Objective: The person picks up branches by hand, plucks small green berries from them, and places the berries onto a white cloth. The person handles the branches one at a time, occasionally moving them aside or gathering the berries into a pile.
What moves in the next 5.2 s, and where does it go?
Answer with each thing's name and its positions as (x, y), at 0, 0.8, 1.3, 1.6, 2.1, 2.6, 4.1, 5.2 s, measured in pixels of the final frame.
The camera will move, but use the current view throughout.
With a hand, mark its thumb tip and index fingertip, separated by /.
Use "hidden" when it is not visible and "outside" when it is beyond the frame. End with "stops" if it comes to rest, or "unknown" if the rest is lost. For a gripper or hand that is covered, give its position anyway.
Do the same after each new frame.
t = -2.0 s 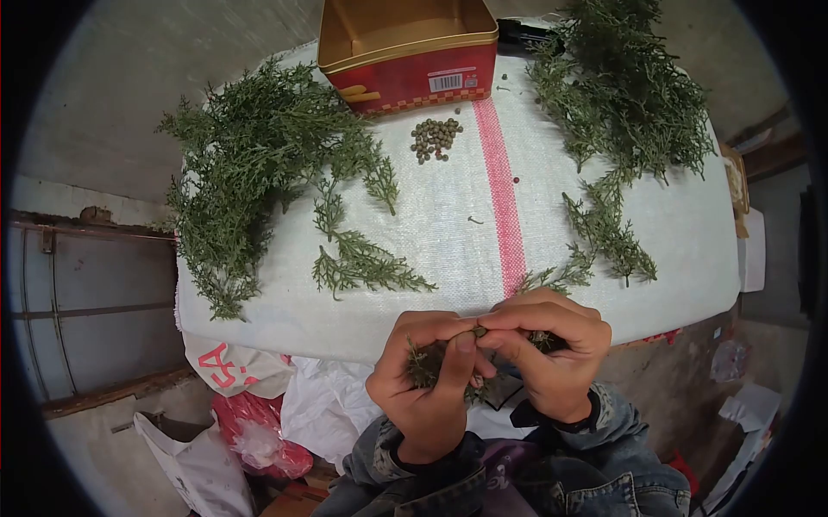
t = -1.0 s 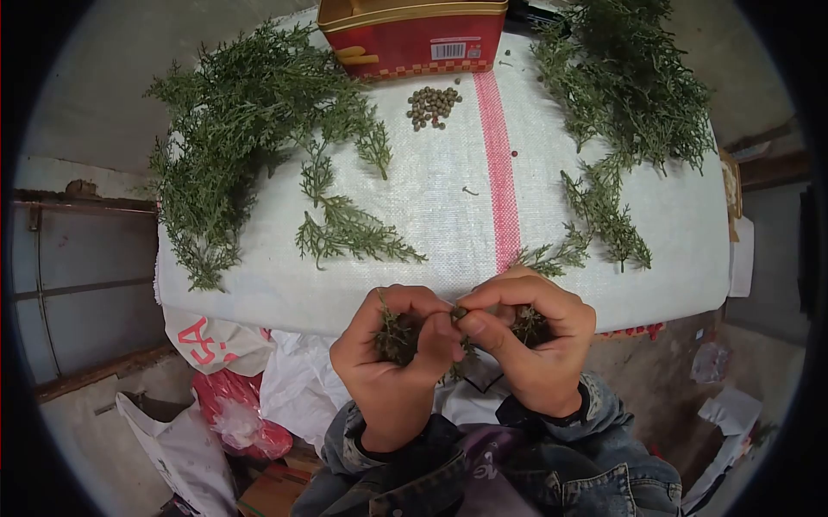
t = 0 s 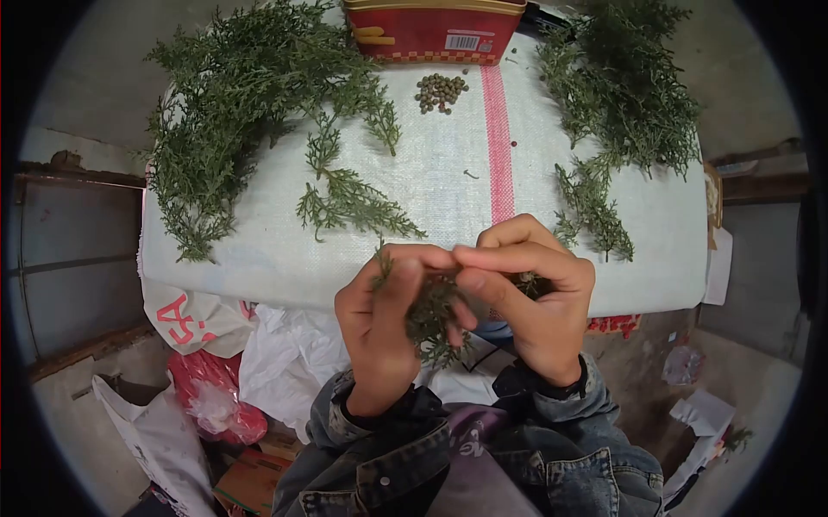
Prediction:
handful of cypress sprigs with berries: (432, 314) (386, 310) (389, 318) (385, 318) (409, 324) (505, 325) (507, 320) (489, 304)
left hand: (415, 263)/(443, 260) (401, 275)/(382, 276) (396, 273)/(411, 257) (380, 263)/(404, 255) (420, 294)/(423, 279) (513, 305)/(504, 290) (513, 289)/(507, 280) (480, 284)/(478, 277)
right hand: (467, 279)/(467, 255) (470, 54)/(478, 64) (451, 112)/(454, 101) (460, 101)/(459, 92) (565, 351)/(576, 306) (520, 305)/(521, 277) (524, 293)/(526, 271) (501, 289)/(507, 268)

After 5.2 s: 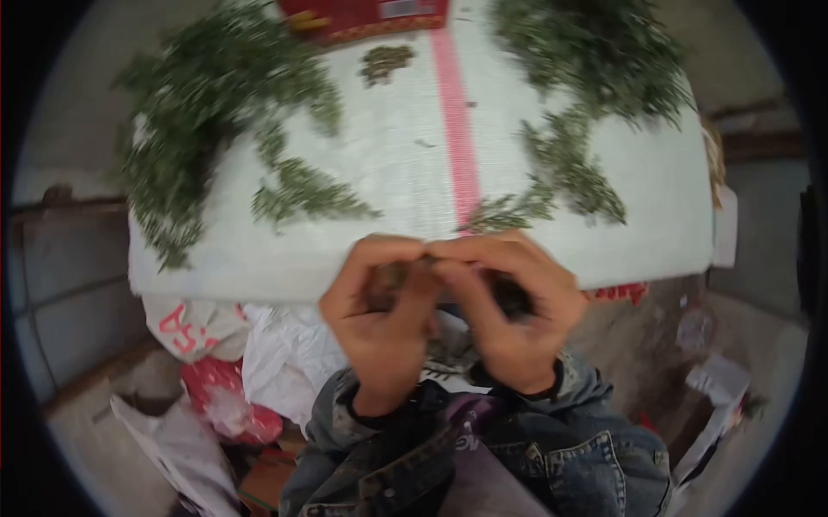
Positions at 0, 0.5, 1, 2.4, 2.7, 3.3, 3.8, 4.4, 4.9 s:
handful of cypress sprigs with berries: (433, 287) (446, 306) (439, 305) (441, 300) (437, 304) (428, 302) (421, 300) (413, 297) (403, 311)
left hand: (425, 264)/(422, 256) (411, 267)/(405, 263) (407, 261)/(405, 257) (424, 271)/(413, 262) (425, 277)/(409, 268) (423, 275)/(402, 266) (414, 273)/(398, 259) (408, 265)/(399, 254) (380, 281)/(382, 268)
right hand: (446, 268)/(447, 242) (446, 277)/(450, 246) (447, 275)/(447, 247) (449, 267)/(452, 251) (444, 278)/(449, 259) (436, 277)/(444, 258) (428, 273)/(437, 256) (424, 270)/(432, 255) (406, 289)/(414, 256)

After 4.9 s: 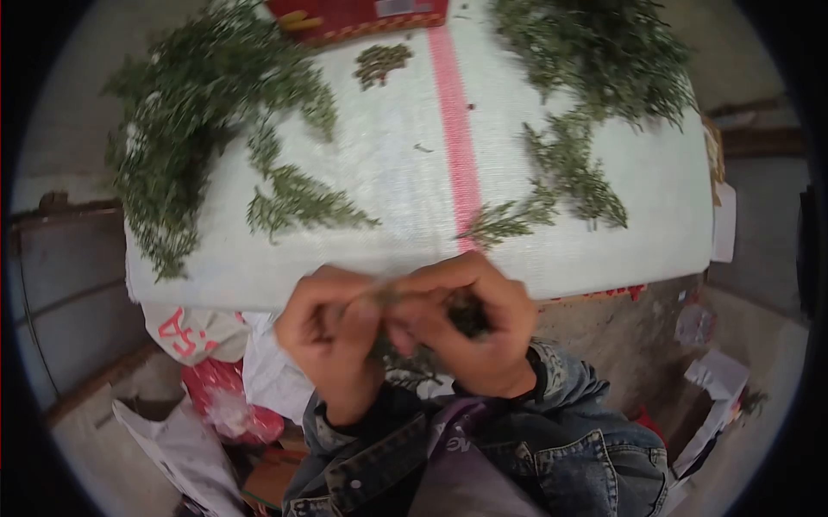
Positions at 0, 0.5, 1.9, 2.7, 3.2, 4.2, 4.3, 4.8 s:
handful of cypress sprigs with berries: (404, 330) (625, 318) (312, 303) (307, 261) (309, 310) (395, 291) (417, 287) (472, 283)
small slender cypress sprig: (510, 217) (510, 217) (498, 204) (465, 157) hidden hidden hidden hidden
left hand: (380, 301)/(381, 286) (552, 306)/(551, 257) (307, 236)/(321, 262) (309, 208)/(324, 219) (298, 245)/(304, 251) (353, 247)/(348, 231) (378, 244)/(370, 227) (446, 258)/(429, 240)
right hand: (405, 307)/(413, 274) (606, 270)/(593, 249) (446, 58)/(448, 84) (394, 71)/(418, 64) (391, 130)/(394, 116) (405, 240)/(387, 205) (428, 241)/(411, 199) (468, 247)/(480, 211)

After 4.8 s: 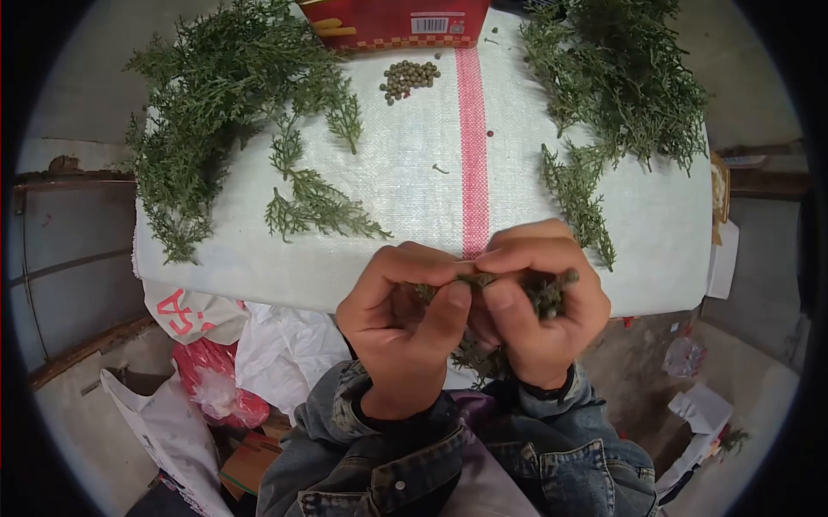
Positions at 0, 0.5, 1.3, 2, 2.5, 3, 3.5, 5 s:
handful of cypress sprigs with berries: (476, 310) (454, 320) (454, 337) (447, 338) (423, 337) (423, 331) (444, 321) (676, 349)
left hand: (456, 286)/(443, 268) (444, 300)/(420, 287) (441, 315)/(421, 301) (434, 315)/(413, 301) (413, 312)/(396, 301) (408, 312)/(397, 297) (414, 302)/(414, 284) (563, 260)/(603, 211)
right hand: (475, 278)/(490, 249) (455, 299)/(467, 273) (455, 311)/(467, 294) (448, 309)/(464, 294) (422, 307)/(432, 290) (431, 302)/(434, 285) (440, 294)/(435, 276) (707, 289)/(686, 298)

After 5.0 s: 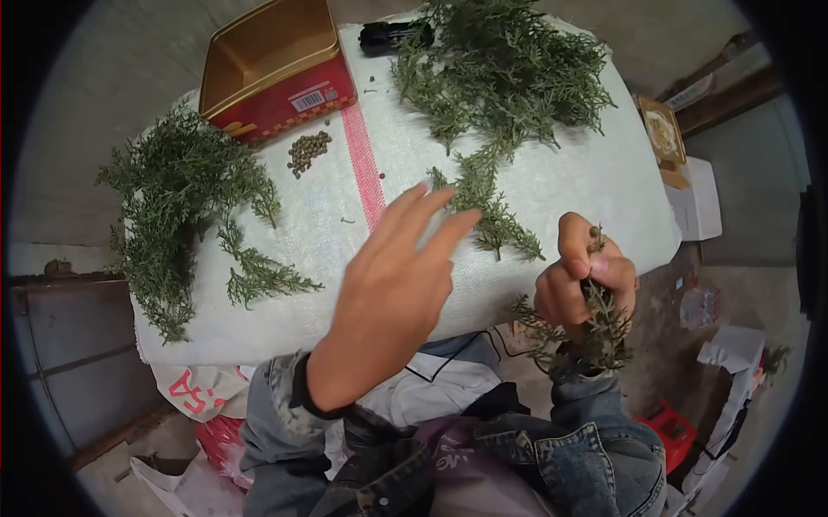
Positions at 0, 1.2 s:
handful of cypress sprigs with berries: (593, 317) (491, 286)
forked green cypress branch: (492, 211) (441, 221)
left hand: (443, 268)/(463, 211) (443, 317)/(460, 278)
right hand: (608, 241)/(588, 260) (442, 222)/(448, 211)

